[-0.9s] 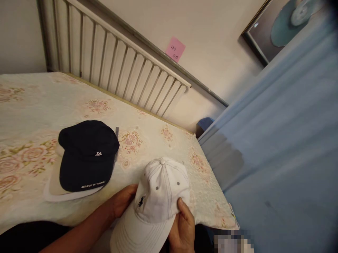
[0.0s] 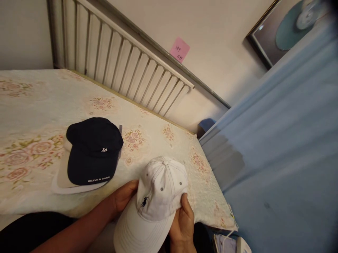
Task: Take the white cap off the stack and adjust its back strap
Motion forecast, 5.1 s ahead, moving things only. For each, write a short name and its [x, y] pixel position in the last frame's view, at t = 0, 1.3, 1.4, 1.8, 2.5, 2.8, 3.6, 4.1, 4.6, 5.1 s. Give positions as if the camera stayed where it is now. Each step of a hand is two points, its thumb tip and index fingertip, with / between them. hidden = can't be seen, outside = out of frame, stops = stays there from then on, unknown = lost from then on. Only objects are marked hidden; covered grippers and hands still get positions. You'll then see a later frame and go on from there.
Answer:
white baseball cap with dark logo: [156, 200] [155, 199] [155, 199] [154, 200] [155, 201] [155, 202] [155, 203] [151, 186] [149, 188] [148, 191]
left hand: [148, 184]/[156, 190] [149, 186]/[159, 186] [149, 186]/[159, 186] [149, 185]/[159, 187] [147, 188]/[155, 188] [147, 189]/[154, 191] [147, 189]/[155, 188] [146, 176]/[151, 172] [144, 173]/[150, 170] [144, 173]/[148, 171]
right hand: [184, 191]/[175, 184] [182, 189]/[174, 183] [182, 189]/[174, 183] [180, 190]/[175, 184] [185, 189]/[178, 184] [185, 189]/[178, 184] [180, 188]/[175, 185] [164, 199]/[162, 192] [160, 203]/[158, 195] [161, 203]/[157, 196]

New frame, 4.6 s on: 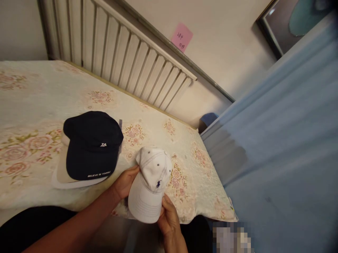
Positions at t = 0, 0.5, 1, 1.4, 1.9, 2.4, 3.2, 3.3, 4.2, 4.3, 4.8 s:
left hand: [145, 168]/[151, 165] [145, 168]/[149, 166] [146, 170]/[151, 169] [145, 172]/[149, 167] [145, 170]/[153, 170] [145, 171]/[153, 171] stops

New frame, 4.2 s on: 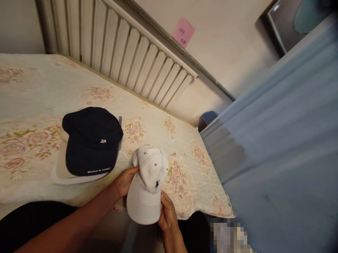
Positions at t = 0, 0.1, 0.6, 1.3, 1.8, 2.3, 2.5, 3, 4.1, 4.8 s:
white baseball cap with dark logo: [147, 183] [147, 183] [147, 183] [149, 186] [151, 201] [158, 205] [161, 209] [164, 211] [171, 213] [169, 221]
left hand: [145, 167]/[154, 171] [145, 167]/[154, 170] [145, 167]/[154, 170] [146, 171]/[154, 170] [144, 179]/[151, 176] [145, 196]/[153, 191] [149, 207]/[153, 195] [154, 206]/[159, 193] [175, 214]/[173, 198] [171, 235]/[169, 197]
right hand: [161, 193]/[156, 188] [161, 193]/[156, 188] [161, 193]/[156, 188] [166, 192]/[162, 186] [174, 185]/[170, 179] [182, 187]/[171, 182] [185, 192]/[172, 185] [183, 204]/[173, 195] [174, 221]/[178, 201] [164, 228]/[167, 203]

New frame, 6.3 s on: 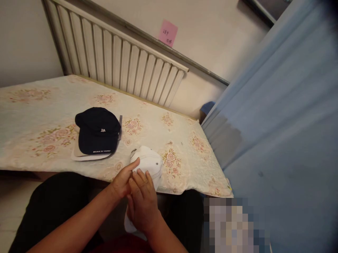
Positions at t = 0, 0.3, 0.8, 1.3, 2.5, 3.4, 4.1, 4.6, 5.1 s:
white baseball cap with dark logo: [146, 174] [145, 176] [144, 175] [145, 178] [149, 171] [149, 164] [149, 177] [150, 177] [151, 179]
left hand: [141, 161]/[151, 167] [142, 160]/[153, 163] [141, 158]/[154, 160] [142, 159]/[155, 158] [145, 162]/[150, 162] [150, 168]/[150, 147] [165, 177]/[163, 150] [163, 182]/[166, 157] [147, 158]/[158, 158]
right hand: [131, 195]/[129, 179] [140, 183]/[139, 168] [141, 184]/[141, 168] [153, 173]/[155, 161] [138, 184]/[140, 168] [151, 174]/[158, 157] [158, 158]/[155, 152] [163, 160]/[158, 161] [163, 167]/[157, 168]

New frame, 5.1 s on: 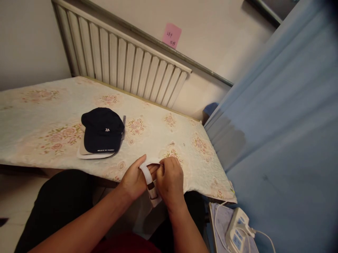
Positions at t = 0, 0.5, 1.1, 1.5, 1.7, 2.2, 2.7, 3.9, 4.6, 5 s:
white baseball cap with dark logo: [153, 179] [159, 175] [157, 158] [157, 162] [154, 168] [153, 169] [150, 170] [141, 177] [141, 175] [151, 169]
left hand: [149, 158]/[160, 158] [157, 161]/[169, 160] [158, 167]/[161, 160] [155, 178]/[161, 161] [154, 181]/[161, 162] [152, 162]/[157, 165] [150, 162]/[155, 169] [143, 170]/[151, 171] [145, 170]/[150, 169] [135, 152]/[151, 151]
right hand: [165, 167]/[160, 168] [172, 181]/[166, 183] [164, 171]/[158, 167] [145, 174]/[147, 161] [162, 168]/[164, 158] [140, 184]/[145, 168] [135, 189]/[141, 172] [151, 165]/[152, 159] [148, 165]/[148, 160] [144, 180]/[142, 168]

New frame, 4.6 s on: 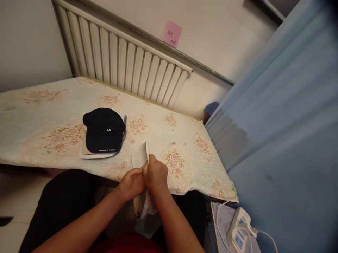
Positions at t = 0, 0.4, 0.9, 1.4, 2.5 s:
white baseball cap with dark logo: [143, 174] [152, 169] [150, 166] [149, 168] [142, 171]
left hand: [146, 170]/[152, 168] [136, 152]/[153, 151] [127, 145]/[151, 145] [131, 151]/[146, 150] [123, 175]/[133, 162]
right hand: [150, 165]/[150, 160] [145, 179]/[144, 168] [150, 180]/[147, 172] [148, 191]/[146, 178] [156, 172]/[159, 157]

